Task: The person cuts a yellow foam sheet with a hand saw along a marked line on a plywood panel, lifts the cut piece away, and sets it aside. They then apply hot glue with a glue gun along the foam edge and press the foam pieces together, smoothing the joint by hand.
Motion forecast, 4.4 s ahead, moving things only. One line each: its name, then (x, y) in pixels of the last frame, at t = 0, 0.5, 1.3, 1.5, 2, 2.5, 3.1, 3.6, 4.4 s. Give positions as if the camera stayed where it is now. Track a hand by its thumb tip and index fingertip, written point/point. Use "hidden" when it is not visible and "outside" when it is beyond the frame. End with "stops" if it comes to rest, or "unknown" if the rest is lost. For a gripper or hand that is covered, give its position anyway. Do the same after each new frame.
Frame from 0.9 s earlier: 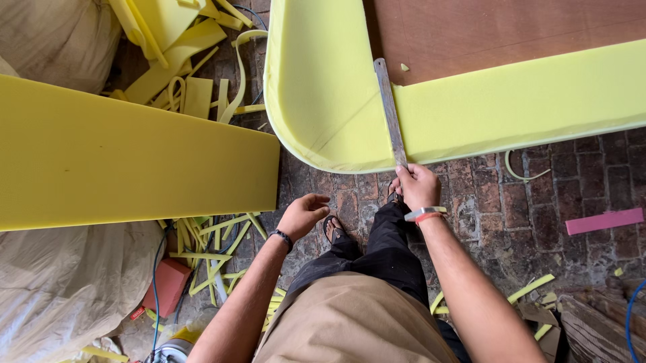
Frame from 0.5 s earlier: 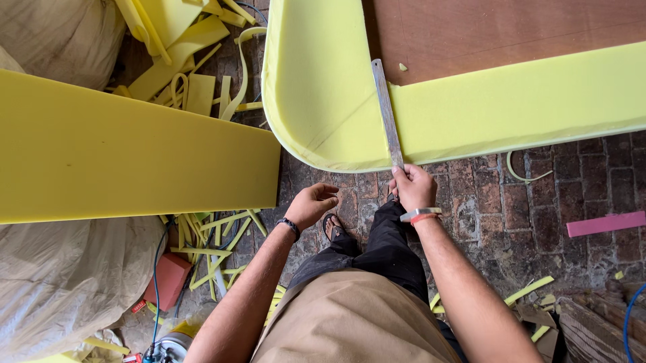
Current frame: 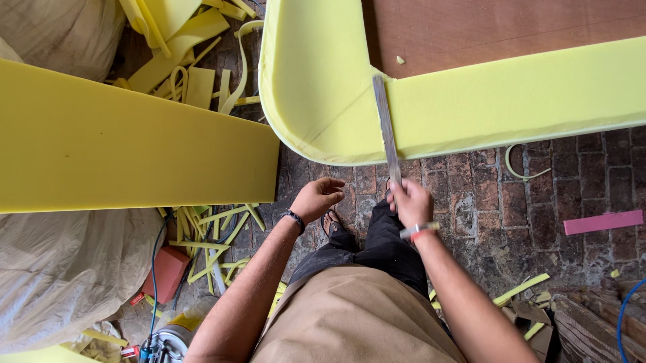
long metal saw blade: (387, 132) (389, 153) (426, 137) (418, 123) (415, 98) (343, 111) (358, 66) (303, 74) (293, 90)
left hand: (341, 195)/(341, 185) (358, 182)/(360, 173) (374, 151)/(375, 151) (366, 128)/(365, 119) (352, 146)/(349, 151) (306, 187)/(306, 184) (238, 169)/(239, 174) (229, 156)/(223, 143) (243, 136)/(246, 131)
right hand: (393, 183)/(391, 186) (399, 203)/(397, 209) (444, 194)/(440, 197) (443, 180)/(440, 183) (447, 151)/(445, 154) (381, 142)/(388, 135) (351, 131)/(356, 141) (316, 121)/(310, 124) (295, 136)/(293, 144)

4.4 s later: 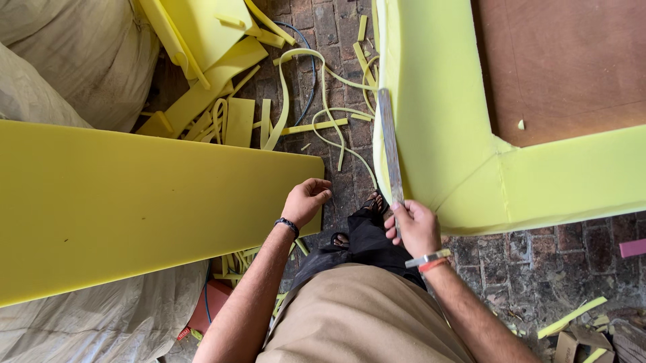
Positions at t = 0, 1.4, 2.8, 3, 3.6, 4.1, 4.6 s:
long metal saw blade: (391, 150) (427, 161) (458, 48) (443, 8) outside outside outside
left hand: (328, 193)/(328, 186) (390, 156)/(371, 133) (334, 61)/(345, 55) (350, 3)/outside outside outside outside
right hand: (395, 199)/(390, 205) (421, 224)/(413, 226) (447, 111)/(438, 115) (432, 67)/(423, 72) outside outside outside

